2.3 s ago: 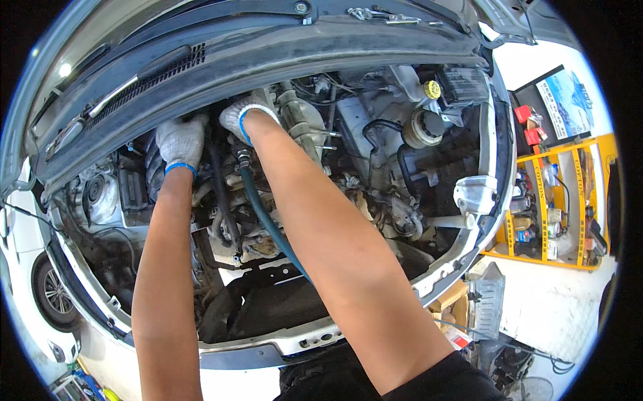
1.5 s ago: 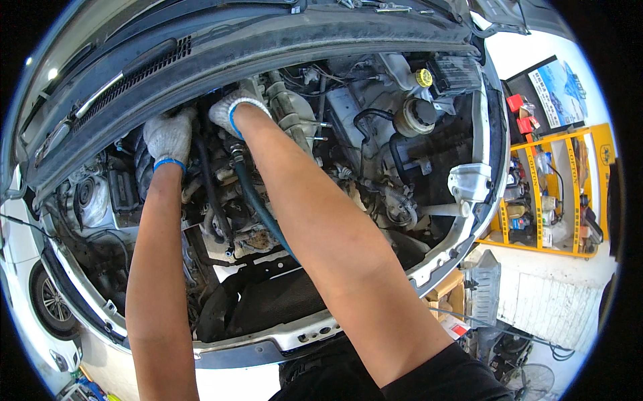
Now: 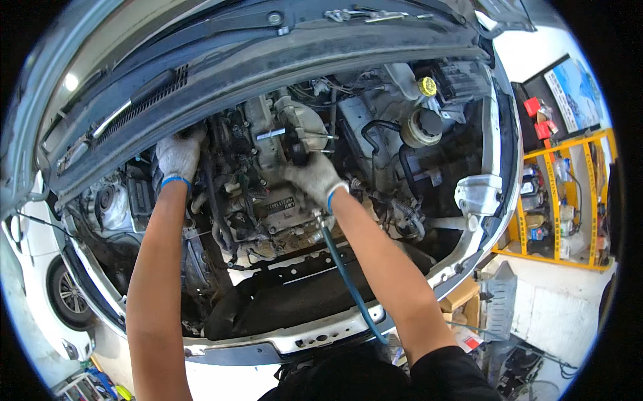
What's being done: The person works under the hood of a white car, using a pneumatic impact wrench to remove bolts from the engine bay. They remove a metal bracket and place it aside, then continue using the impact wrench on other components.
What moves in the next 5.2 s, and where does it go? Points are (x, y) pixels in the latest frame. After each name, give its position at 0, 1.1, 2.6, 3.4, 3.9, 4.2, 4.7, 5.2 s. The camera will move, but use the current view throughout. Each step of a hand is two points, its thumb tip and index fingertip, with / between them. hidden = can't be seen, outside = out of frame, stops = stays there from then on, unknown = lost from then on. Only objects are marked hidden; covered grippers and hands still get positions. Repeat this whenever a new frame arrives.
pneumatic wrench with blue air hose: (298, 153) (357, 179) hidden hidden hidden hidden hidden hidden
black rubber engine hose: (212, 194) (212, 194) (212, 194) (212, 194) (212, 194) (212, 194) (213, 161) (242, 158)
left hand: (198, 130)/(179, 120) (211, 159)/(205, 137) (208, 158)/(201, 142) (213, 157)/(204, 136) (292, 236)/(296, 219) (278, 236)/(265, 204) (233, 190)/(202, 163) (263, 196)/(255, 173)
right hand: (280, 168)/(287, 153) (342, 198)/(355, 184) (344, 215)/(348, 196) (352, 220)/(351, 213) (322, 244)/(316, 218) (275, 215)/(262, 210) (198, 136)/(207, 119) (229, 135)/(241, 135)

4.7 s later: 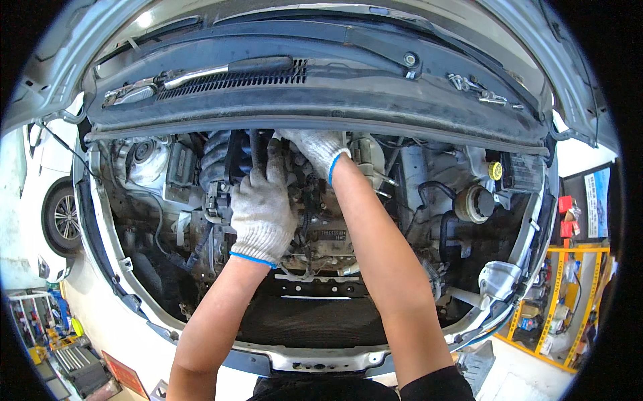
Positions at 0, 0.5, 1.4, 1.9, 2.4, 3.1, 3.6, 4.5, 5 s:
black rubber engine hose: (278, 165) (308, 174) (301, 176) (310, 175) (306, 173) (295, 176) (282, 191) (263, 183) (294, 190)
left hand: (287, 201)/(267, 163) (316, 219)/(317, 194) (309, 206)/(309, 193) (318, 211)/(317, 194) (316, 208)/(314, 194) (304, 206)/(305, 181) (280, 207)/(278, 173) (261, 194)/(259, 168) (298, 198)/(294, 174)
right hand: (269, 132)/(281, 117) (302, 145)/(309, 147) (310, 126)/(310, 113) (310, 117)/(315, 110) (305, 110)/(314, 113) (311, 131)/(310, 127) (324, 176)/(327, 162) (297, 165)/(294, 155) (299, 177)/(296, 161)

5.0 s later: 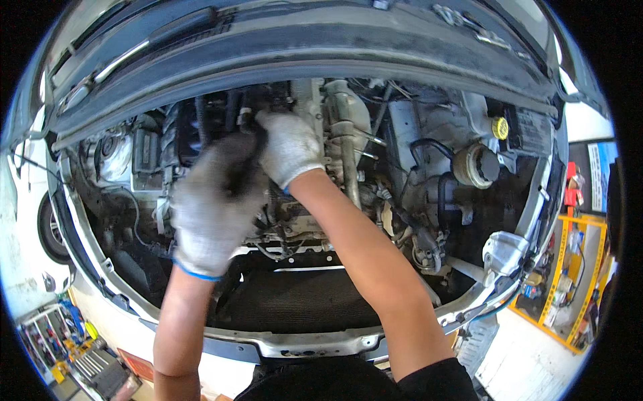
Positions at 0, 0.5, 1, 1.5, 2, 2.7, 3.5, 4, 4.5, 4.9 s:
black rubber engine hose: (249, 162) (286, 158) (267, 186) stops
left hand: (253, 172)/(245, 145) (312, 214)/(300, 179) (243, 115)/(235, 99) (238, 117)/(237, 103) (231, 118)/(245, 100) (231, 116)/(241, 103) (229, 111)/(234, 97) (227, 109)/(226, 100) (231, 108)/(226, 103) (224, 112)/(222, 102)
right hand: (266, 144)/(262, 127) (276, 131)/(271, 120) (276, 127)/(263, 112) (261, 135)/(258, 122) (257, 131)/(250, 128) (258, 136)/(253, 129) (265, 132)/(256, 118) stops

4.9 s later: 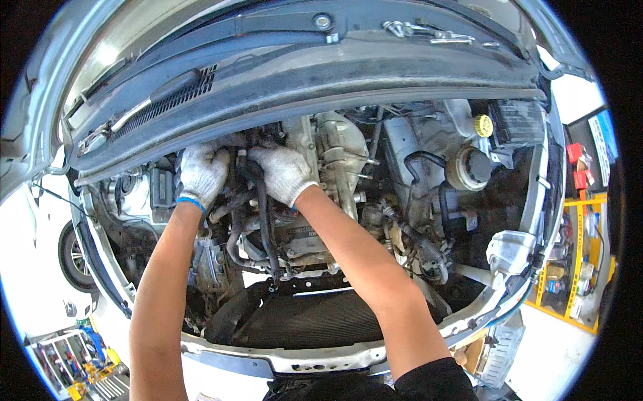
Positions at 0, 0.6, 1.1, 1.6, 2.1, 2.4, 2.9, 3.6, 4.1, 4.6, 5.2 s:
pneumatic wrench with blue air hose: hidden hidden (550, 205) (339, 212) (290, 174) (284, 163) (305, 147) (309, 187) (303, 186) (284, 175) (282, 178)
black rubber engine hose: (263, 213) (263, 213) (263, 213) (263, 213) (263, 213) (263, 213) (263, 213) (263, 213) (239, 198) (217, 179) (220, 168)
left hand: (222, 153)/(220, 144) (220, 145)/(223, 137) (221, 146)/(218, 136) (231, 157)/(233, 150) (237, 152)/(235, 145) (239, 143)/(240, 125) (244, 139)/(254, 129) (257, 193)/(251, 165) (233, 211)/(238, 189) (221, 179)/(224, 169) (227, 170)/(232, 160)
right hand: (261, 171)/(250, 157) (493, 281)/(520, 273) (536, 218)/(540, 211) (323, 249)/(362, 198) (272, 200)/(308, 173) (266, 183)/(291, 182) (298, 168)/(312, 159) (287, 202)/(318, 187) (286, 208)/(315, 195) (267, 191)/(303, 170) (268, 191)/(282, 190)

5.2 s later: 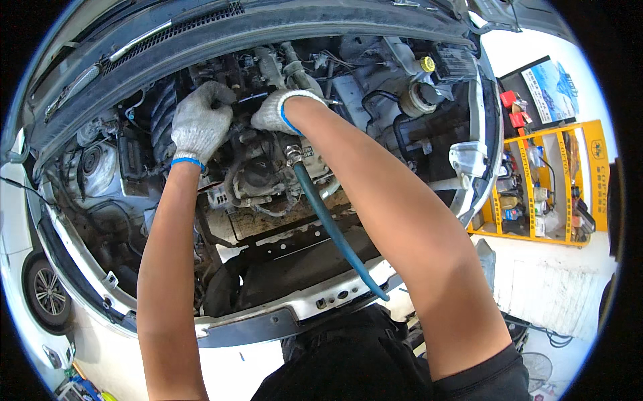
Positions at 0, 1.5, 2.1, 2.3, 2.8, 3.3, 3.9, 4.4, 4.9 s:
pneumatic wrench with blue air hose: (274, 110) (262, 122) (262, 124) (265, 120) (270, 114) (264, 116) (267, 116) (269, 115) (287, 111)
left hand: (222, 105)/(226, 97) (225, 112)/(229, 105) (223, 109)/(223, 102) (226, 105)/(225, 99) (229, 102)/(232, 95) (217, 100)/(216, 70) (218, 101)/(216, 71) (220, 103)/(219, 80) (227, 108)/(231, 89)
right hand: (265, 121)/(271, 125) (254, 127)/(258, 124) (255, 130)/(256, 124) (259, 127)/(261, 124) (264, 125)/(269, 122) (260, 125)/(266, 123) (260, 128)/(264, 121) (261, 131)/(269, 128) (274, 120)/(289, 120)

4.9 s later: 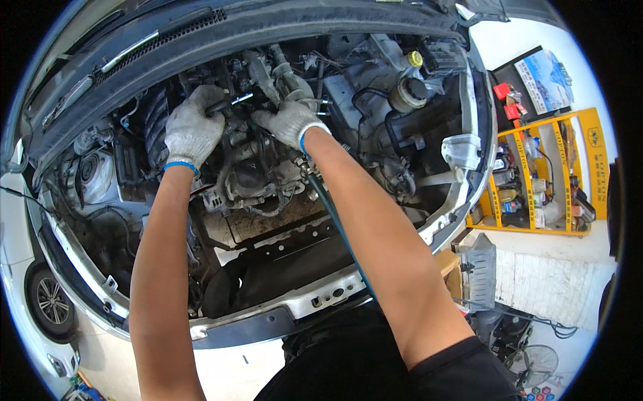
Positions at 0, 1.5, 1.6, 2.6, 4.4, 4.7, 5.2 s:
pneumatic wrench with blue air hose: (273, 112) (422, 195) (415, 199) (403, 197) (428, 361) (430, 382) hidden
black rubber engine hose: (215, 106) (166, 123) (172, 119) (171, 121) hidden hidden hidden
left hand: (214, 113)/(217, 94) (158, 122)/(151, 105) (166, 118)/(165, 105) (167, 116)/(163, 106) (234, 240)/(215, 216) (298, 303)/(294, 288) (304, 359)/(293, 345)
right hand: (260, 122)/(276, 122) (415, 212)/(418, 200) (410, 217)/(411, 204) (404, 217)/(407, 197) (423, 365)/(421, 363) (431, 376)/(435, 376) (421, 379)/(429, 379)

